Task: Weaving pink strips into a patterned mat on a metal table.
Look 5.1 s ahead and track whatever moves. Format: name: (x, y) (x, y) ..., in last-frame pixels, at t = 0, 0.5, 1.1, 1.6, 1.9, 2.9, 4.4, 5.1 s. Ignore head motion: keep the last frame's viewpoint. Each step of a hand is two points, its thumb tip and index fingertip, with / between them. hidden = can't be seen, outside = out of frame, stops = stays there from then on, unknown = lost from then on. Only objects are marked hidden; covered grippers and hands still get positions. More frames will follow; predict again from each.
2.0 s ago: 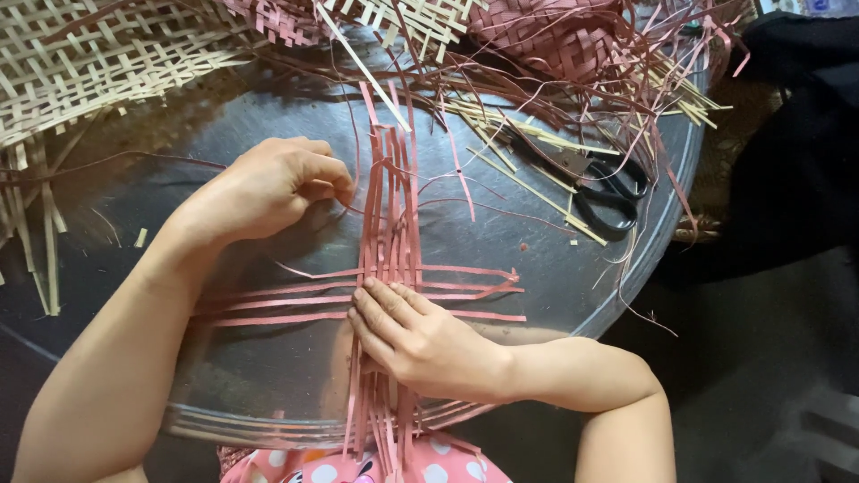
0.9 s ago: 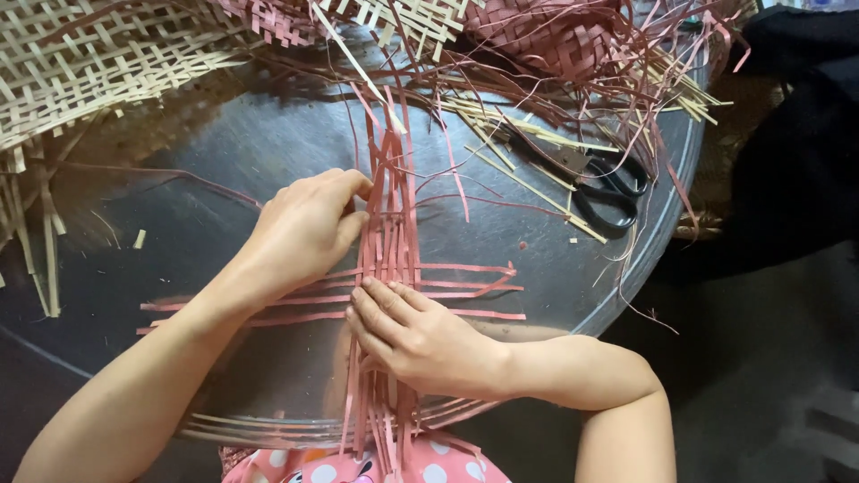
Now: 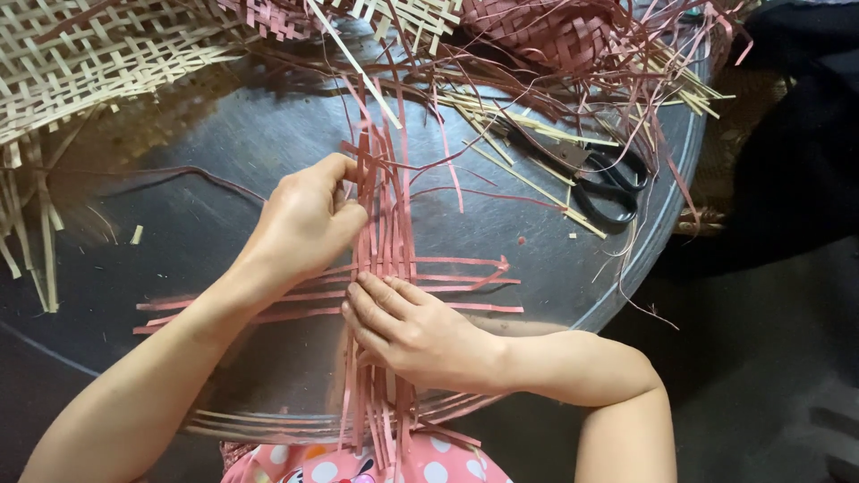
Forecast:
partly woven pink strip mat: (385, 274) (385, 274) (388, 274) (388, 274) (382, 290) stops
long pink weaving strip: (244, 190) (246, 182) (273, 180) (277, 178) (280, 172) (276, 166) (285, 170) (281, 177)
left hand: (349, 211)/(367, 191) (361, 191)/(366, 189) (385, 190)/(381, 183) (389, 194)/(394, 192) (390, 194)/(387, 190) (380, 195)/(393, 195) (396, 191)/(387, 188) (391, 193)/(385, 191)
right hand: (363, 345)/(346, 311) (366, 342)/(344, 310) (372, 338)/(349, 314) (373, 339)/(346, 314) (379, 298)/(377, 266) (411, 229)/(428, 208) (405, 214)/(426, 176) (403, 211)/(431, 169)

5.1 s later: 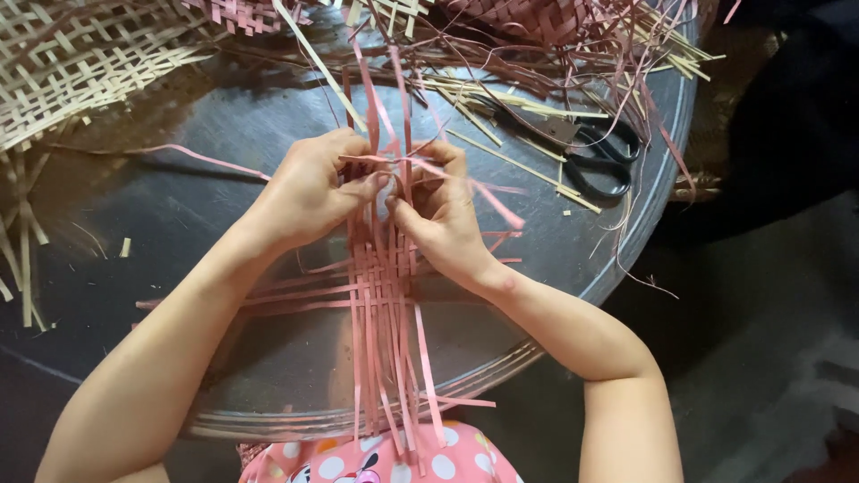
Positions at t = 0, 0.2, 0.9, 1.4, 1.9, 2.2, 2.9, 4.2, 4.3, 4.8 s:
partly woven pink strip mat: (381, 282) (383, 281) (383, 280) (385, 282) (386, 289) (383, 289) (389, 288) (406, 288) (403, 288) (395, 287)
long pink weaving strip: (260, 174) (262, 176) (259, 173) (258, 172) (262, 171) (252, 172) (329, 174) (289, 197) (288, 193) (273, 214)
left hand: (376, 181)/(370, 180) (372, 181)/(369, 183) (379, 188)/(389, 180) (387, 181)/(392, 177) (372, 197)/(392, 179) (365, 191)/(391, 170) (317, 184)/(301, 183) (378, 269)/(382, 251) (373, 269)/(378, 252) (388, 286)/(380, 236)
right hand: (389, 199)/(414, 153) (399, 188)/(414, 178) (411, 183)/(441, 122) (413, 207)/(418, 145) (409, 182)/(398, 170) (407, 183)/(384, 158) (418, 179)/(410, 163) (429, 195)/(417, 191) (435, 201)/(429, 196) (435, 201)/(416, 199)

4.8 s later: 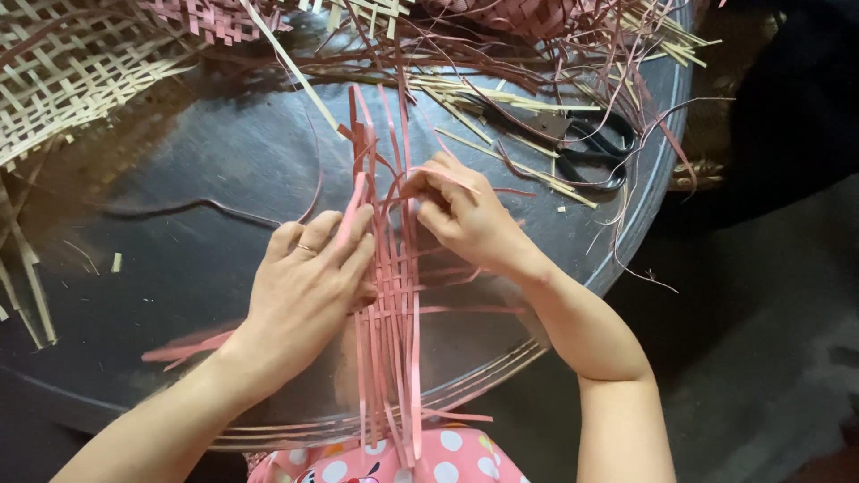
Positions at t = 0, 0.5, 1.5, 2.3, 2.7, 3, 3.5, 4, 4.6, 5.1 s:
long pink weaving strip: (263, 221) (274, 202) (273, 193) (283, 192) (286, 183) (276, 182) (281, 178) (282, 178) (282, 173) (291, 174)
left hand: (382, 288)/(372, 239) (324, 232)/(337, 213) (365, 252)/(394, 194) (413, 340)/(431, 321) (381, 235)/(376, 228) (379, 233)/(401, 211) (377, 229)/(385, 224) stops
right hand: (425, 201)/(406, 199) (419, 193)/(391, 182) (387, 184)/(411, 200) (386, 189)/(409, 192) (409, 196)/(429, 193) (414, 228)/(440, 222) (451, 146)/(419, 162) (403, 201)/(406, 158) (410, 188)/(396, 145) (399, 190)/(395, 184)

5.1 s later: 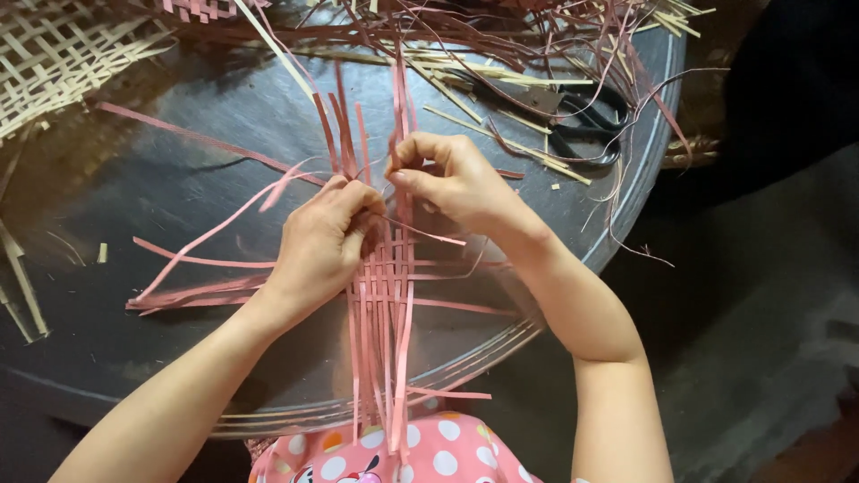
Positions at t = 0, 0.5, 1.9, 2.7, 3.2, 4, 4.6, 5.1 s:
long pink weaving strip: (279, 165) (286, 169) (276, 186) (274, 187) (273, 188) (271, 184) (281, 183) (309, 189)
left hand: (375, 215)/(379, 212) (370, 209)/(374, 209) (376, 211)/(377, 209) (377, 212)/(378, 213) (373, 212)/(375, 212) (379, 231)/(383, 197) (372, 286)/(380, 258) (362, 286)/(381, 257)
right hand: (392, 178)/(387, 172) (424, 217)/(412, 209) (427, 175)/(426, 186) (400, 158)/(398, 149) (441, 188)/(438, 179) (465, 202)/(459, 187) (457, 224)/(448, 220) (508, 219)/(496, 222)

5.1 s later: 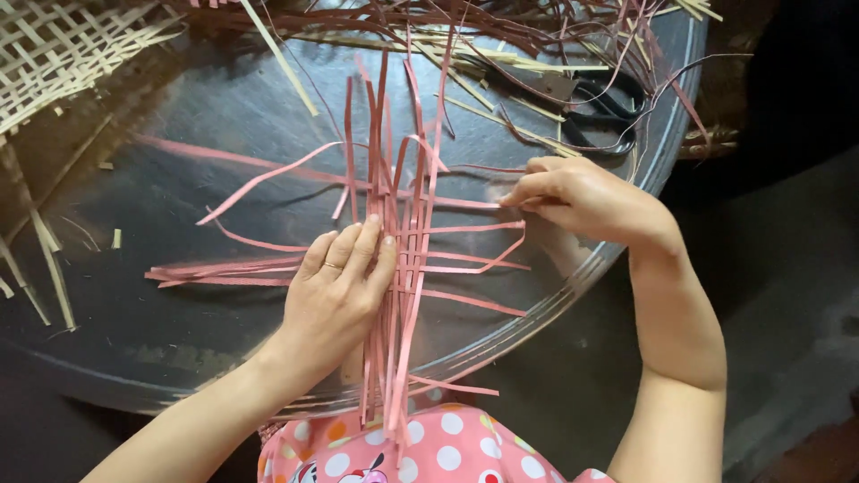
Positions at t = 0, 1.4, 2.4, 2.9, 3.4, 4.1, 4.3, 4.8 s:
long pink weaving strip: (322, 176) (335, 184) (335, 184) (321, 184) (317, 199) (329, 207) (334, 200) (344, 191)
left hand: (375, 272)/(394, 244) (406, 337)/(408, 292) (364, 249)/(358, 249) (400, 234)/(373, 193) (397, 237)/(380, 191) (394, 238)/(379, 216) (394, 251)/(394, 232) (390, 244)/(404, 219)
right hand: (522, 208)/(510, 211) (415, 253)/(410, 244) (400, 263)/(390, 241) (397, 267)/(392, 237) (401, 273)/(391, 225) (401, 275)/(415, 205) (401, 275)/(421, 206) (436, 213)/(432, 207)

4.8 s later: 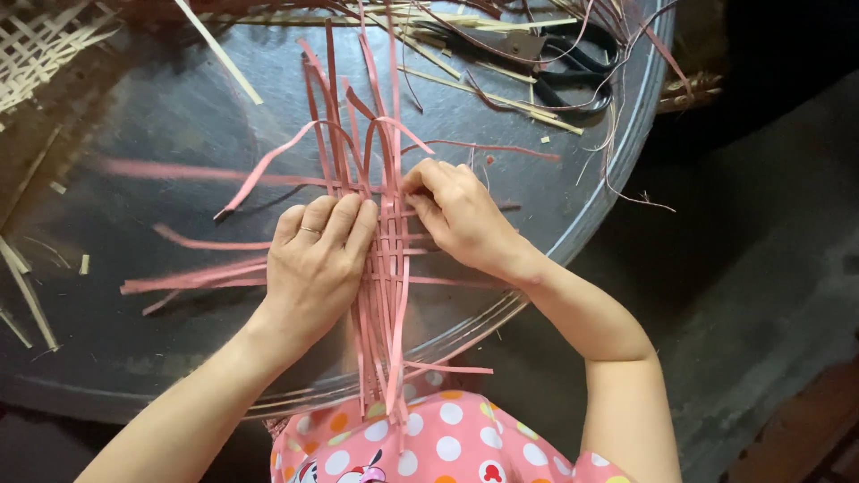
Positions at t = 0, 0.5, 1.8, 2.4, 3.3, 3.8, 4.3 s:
left hand: (361, 231)/(374, 203) (375, 261)/(366, 220) (371, 254)/(361, 233) (367, 259)/(363, 233) (368, 282)/(364, 234) (364, 266)/(358, 241) (367, 266)/(361, 233)
right hand: (407, 194)/(402, 188) (401, 258)/(404, 222) (398, 246)/(406, 228) (405, 245)/(404, 235) (406, 277)/(411, 266) (411, 274)/(414, 264) (411, 271)/(393, 233)

